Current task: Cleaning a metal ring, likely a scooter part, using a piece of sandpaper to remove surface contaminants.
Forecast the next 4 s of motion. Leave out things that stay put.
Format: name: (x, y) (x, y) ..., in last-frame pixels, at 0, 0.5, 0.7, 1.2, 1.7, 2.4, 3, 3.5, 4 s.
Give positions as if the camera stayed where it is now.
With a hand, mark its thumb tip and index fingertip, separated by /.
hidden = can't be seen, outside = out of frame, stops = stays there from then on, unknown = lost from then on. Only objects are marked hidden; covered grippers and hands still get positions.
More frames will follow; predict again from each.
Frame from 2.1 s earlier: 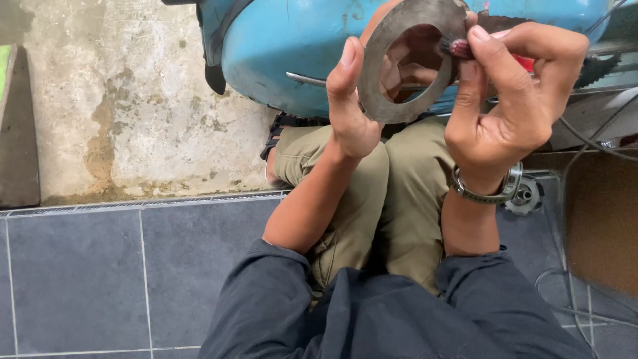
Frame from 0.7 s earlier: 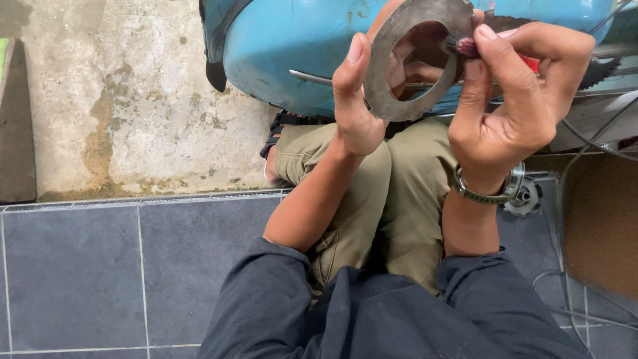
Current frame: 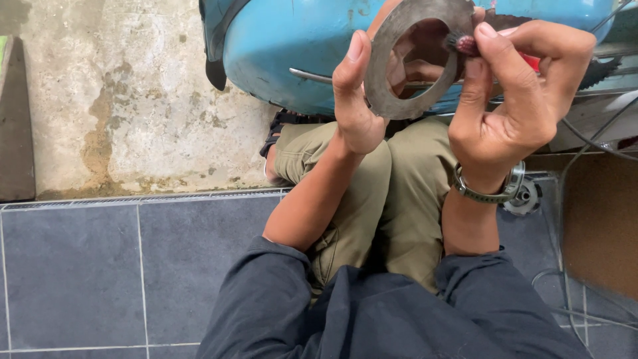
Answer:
flat metal ring plate: (419, 57) (418, 57) (419, 57) (417, 58) (418, 58) (417, 59) (426, 63) (426, 76) (430, 74)
small red-handled wire brush: (466, 45) (465, 45) (466, 45) (470, 43) (470, 43) (464, 48) (484, 42) (477, 37) (470, 46)
left hand: (360, 36)/(435, 6) (360, 36)/(436, 10) (359, 36)/(435, 9) (360, 36)/(434, 12) (357, 38)/(423, 2) (361, 39)/(433, 12) (369, 55)/(442, 5) (389, 73)/(451, 13) (393, 67)/(463, 13)
right hand: (486, 48)/(479, 27) (487, 47)/(478, 28) (488, 48)/(480, 28) (492, 45)/(481, 26) (495, 45)/(484, 26) (485, 52)/(478, 31) (501, 48)/(496, 24) (498, 40)/(491, 22) (492, 47)/(483, 29)

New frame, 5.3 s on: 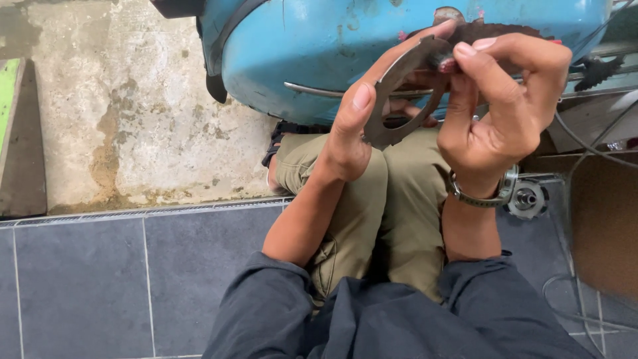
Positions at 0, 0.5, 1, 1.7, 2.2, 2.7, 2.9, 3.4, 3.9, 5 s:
small red-handled wire brush: (449, 66) (450, 65) (452, 66) (444, 74) (452, 67) (455, 65) (454, 65) (445, 72) (445, 71) (440, 75)
left hand: (369, 86)/(447, 27) (373, 86)/(443, 37) (377, 89)/(442, 41) (377, 93)/(444, 41) (374, 89)/(444, 42) (371, 88)/(442, 46) stops
right hand: (472, 63)/(458, 50) (472, 66)/(460, 48) (476, 64)/(462, 50) (466, 72)/(456, 58) (475, 68)/(462, 51) (478, 65)/(468, 49) (478, 68)/(466, 47) (469, 70)/(458, 56) (470, 68)/(457, 54) (464, 77)/(452, 60)

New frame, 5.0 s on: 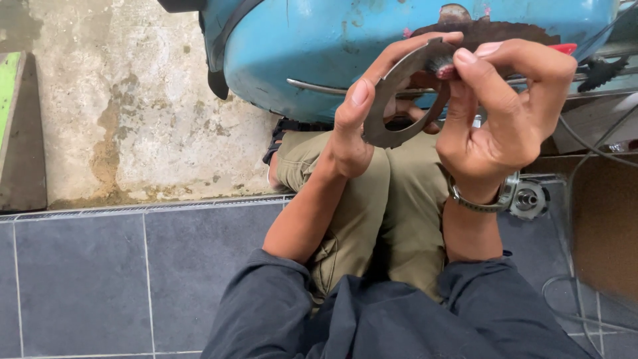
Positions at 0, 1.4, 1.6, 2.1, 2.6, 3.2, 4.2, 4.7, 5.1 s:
flat metal ring plate: (408, 93) (406, 91) (406, 91) (405, 90) (404, 88) (405, 88) (414, 87) (425, 90) (411, 104)
small red-handled wire brush: (447, 71) (454, 61) (448, 65) (448, 64) (445, 66) (448, 62) (456, 53) (466, 53) (448, 73)
left hand: (371, 84)/(449, 43) (369, 76)/(447, 40) (368, 77)/(447, 43) (365, 76)/(446, 38) (363, 72)/(445, 36) (365, 69)/(445, 34) (369, 64)/(441, 39) (392, 61)/(451, 28) (376, 80)/(438, 55)
right hand: (472, 72)/(460, 55) (480, 61)/(466, 45) (474, 67)/(461, 47) (476, 64)/(462, 47) (469, 71)/(456, 49) (475, 63)/(459, 44) (491, 52)/(468, 33) (499, 50)/(478, 35) (475, 70)/(460, 56)

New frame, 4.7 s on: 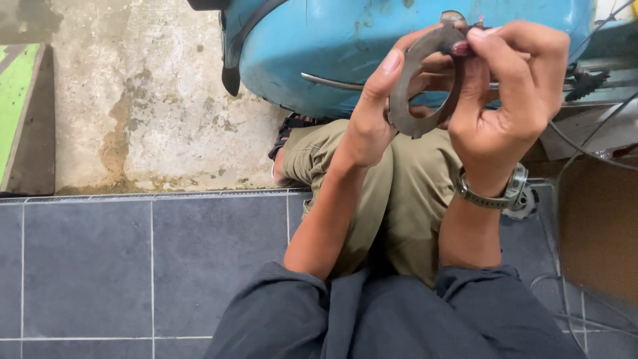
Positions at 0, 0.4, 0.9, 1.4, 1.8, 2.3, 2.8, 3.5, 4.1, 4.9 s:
flat metal ring plate: (426, 81) (414, 94) (413, 100) (413, 102) stops
small red-handled wire brush: (461, 48) (446, 66) (446, 73) (444, 76) (444, 77) (442, 76) (446, 72) (438, 80) (444, 76) (442, 76)
left hand: (399, 54)/(449, 30) (385, 71)/(438, 54) (385, 77)/(440, 59) (384, 80)/(441, 60) (384, 80)/(441, 60) (382, 79)/(439, 58) (369, 78)/(428, 70) (379, 80)/(442, 61) (377, 82)/(433, 63) (381, 86)/(431, 66)
right hand: (486, 46)/(470, 33) (468, 64)/(456, 52) (467, 69)/(454, 59) (467, 71)/(455, 61) (464, 73)/(454, 63) (465, 74)/(452, 63) (470, 68)/(457, 58) (457, 75)/(448, 67) (467, 72)/(456, 62) (465, 71)/(453, 62)

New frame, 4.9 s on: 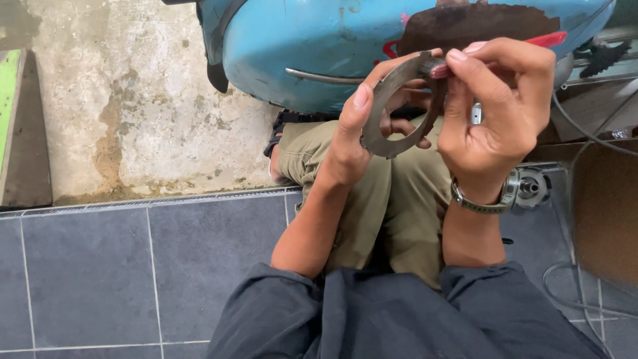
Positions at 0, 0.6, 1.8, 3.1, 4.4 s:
flat metal ring plate: (404, 105) (404, 89) (402, 83) stops
small red-handled wire brush: (441, 71) (441, 51) (436, 48) (434, 50) (436, 44)
left hand: (369, 86)/(428, 57) (373, 74)/(422, 45) (376, 61)/(423, 35) stops
right hand: (467, 64)/(452, 53) (461, 44)/(451, 34) (453, 42)/(446, 33) (450, 44)/(443, 36) (451, 42)/(445, 31)

